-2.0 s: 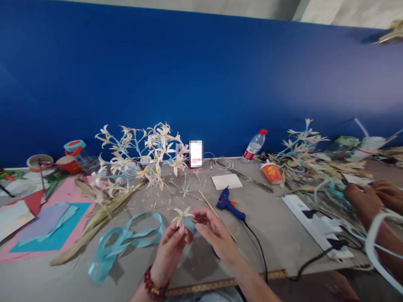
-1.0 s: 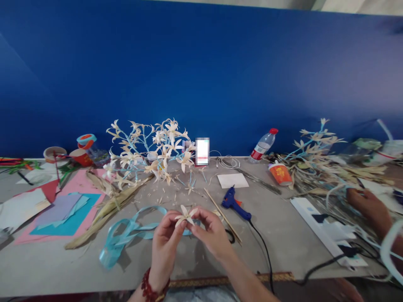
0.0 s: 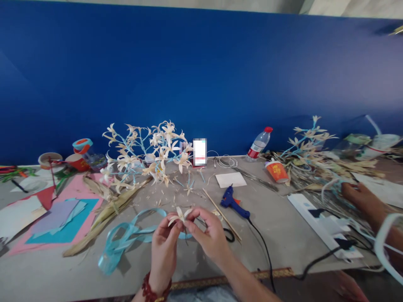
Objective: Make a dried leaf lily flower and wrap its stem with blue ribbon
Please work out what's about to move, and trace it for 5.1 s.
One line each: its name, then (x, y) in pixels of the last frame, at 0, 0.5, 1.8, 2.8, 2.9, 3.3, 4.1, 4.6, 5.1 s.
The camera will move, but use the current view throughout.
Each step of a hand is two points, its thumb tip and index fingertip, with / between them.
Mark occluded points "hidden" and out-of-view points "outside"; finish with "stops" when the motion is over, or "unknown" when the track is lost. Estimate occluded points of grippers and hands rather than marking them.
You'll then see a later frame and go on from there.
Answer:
dried leaf lily flower: (181, 218) (180, 218) (185, 219) (186, 223) (187, 224) (187, 221) (182, 216) stops
left hand: (180, 222)/(178, 217) (180, 221)/(179, 218) (184, 227)/(182, 224) (186, 230)/(184, 236) (186, 231)/(184, 237) (184, 225)/(183, 230) (180, 221)/(178, 224) (180, 223)/(180, 226) (178, 224)/(177, 229)
right hand: (186, 221)/(187, 226) (185, 220)/(187, 223) (188, 223)/(191, 226) (187, 230)/(195, 227) (188, 232)/(196, 228) (190, 227)/(195, 226) (184, 229)/(188, 225) stops

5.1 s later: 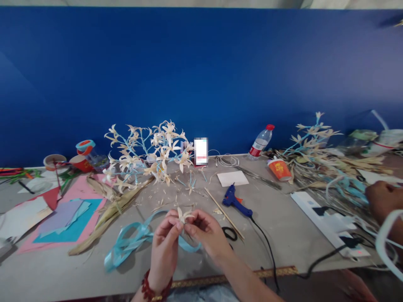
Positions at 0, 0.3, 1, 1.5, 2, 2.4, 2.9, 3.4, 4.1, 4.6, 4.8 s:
left hand: (180, 223)/(179, 228) (182, 223)/(180, 224) (183, 223)/(182, 224) (185, 224)/(183, 224) (182, 224)/(181, 225) (182, 223)/(181, 223) (183, 223)/(181, 219) (184, 223)/(183, 225) stops

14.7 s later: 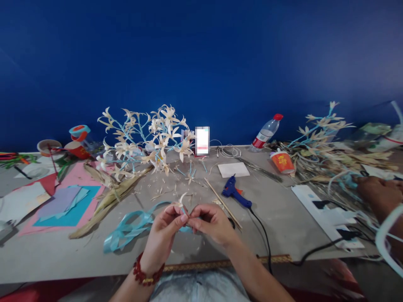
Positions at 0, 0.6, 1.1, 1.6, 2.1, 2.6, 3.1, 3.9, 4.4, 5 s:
dried leaf lily flower: (183, 206) (181, 206) (180, 211) (182, 215) (178, 218) (179, 213) (177, 211) (174, 218) (179, 248) (168, 247)
light blue ribbon: (132, 226) (131, 226) (129, 230) (128, 234) (127, 235) (130, 231) (130, 228) (137, 225) (156, 220) (164, 222)
black-handled scissors: (231, 222) (231, 222) (231, 222) (231, 222) (231, 222) (231, 222) (231, 222) (231, 222) (218, 220) (218, 222)
left hand: (187, 214)/(184, 217) (183, 215)/(182, 216) (184, 220)/(183, 222) (184, 227)/(182, 228) (184, 228)/(184, 231) (187, 221)/(187, 225) (185, 221)/(185, 222) (181, 221)/(181, 223) (173, 229)/(179, 233) (169, 226)/(172, 228)
right hand: (188, 221)/(194, 224) (186, 222)/(192, 224) (185, 227)/(189, 228) (187, 235)/(193, 236) (188, 237)/(191, 236) (190, 230)/(194, 229) (189, 227)/(194, 228) (193, 220)/(196, 220) (221, 225)/(225, 223) (229, 229)/(228, 228)

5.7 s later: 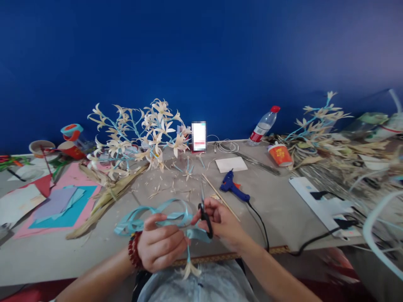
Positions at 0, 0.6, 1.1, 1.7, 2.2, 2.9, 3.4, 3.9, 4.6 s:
dried leaf lily flower: (189, 265) (192, 269) (188, 243) (189, 242) (191, 234) (199, 241) (197, 241) (197, 246) (197, 248)
light blue ribbon: (157, 218) (152, 216) (145, 217) (147, 217) (153, 216) stops
black-handled scissors: (203, 212) (192, 215) (196, 207) (195, 206) (217, 253) (206, 246) stops
left hand: (178, 241)/(190, 245) (182, 247)/(188, 249) (184, 220)/(186, 221) (188, 222)/(184, 227) (184, 220)/(181, 222) (189, 223)/(188, 226) (189, 221)/(187, 226) (190, 226)/(187, 231) (191, 227)/(187, 233)
right hand: (197, 226)/(204, 212) (188, 236)/(194, 218) (190, 223)/(200, 208) (194, 217)/(196, 206) (214, 266)/(226, 264) (202, 260)/(214, 258) (199, 259)/(215, 257) (201, 264)/(213, 257) (198, 262)/(213, 256)

